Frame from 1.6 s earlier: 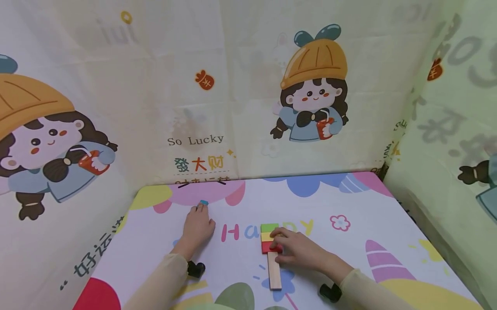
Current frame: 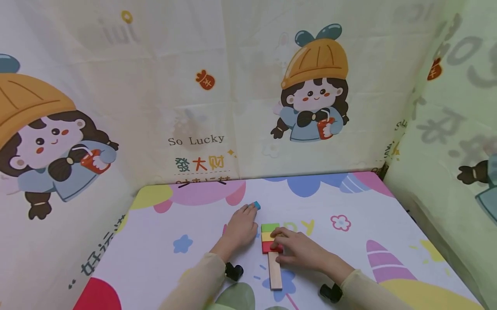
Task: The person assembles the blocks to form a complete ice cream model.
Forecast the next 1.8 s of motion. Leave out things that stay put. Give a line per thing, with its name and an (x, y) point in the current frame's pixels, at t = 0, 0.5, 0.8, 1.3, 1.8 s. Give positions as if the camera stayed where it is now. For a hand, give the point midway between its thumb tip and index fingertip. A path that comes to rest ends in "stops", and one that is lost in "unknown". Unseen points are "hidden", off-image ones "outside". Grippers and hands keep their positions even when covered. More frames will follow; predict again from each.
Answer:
left hand: (255, 216) (244, 206) (238, 205) (241, 208) (249, 210)
right hand: (273, 259) (271, 231) (278, 192) (272, 193) (285, 196)

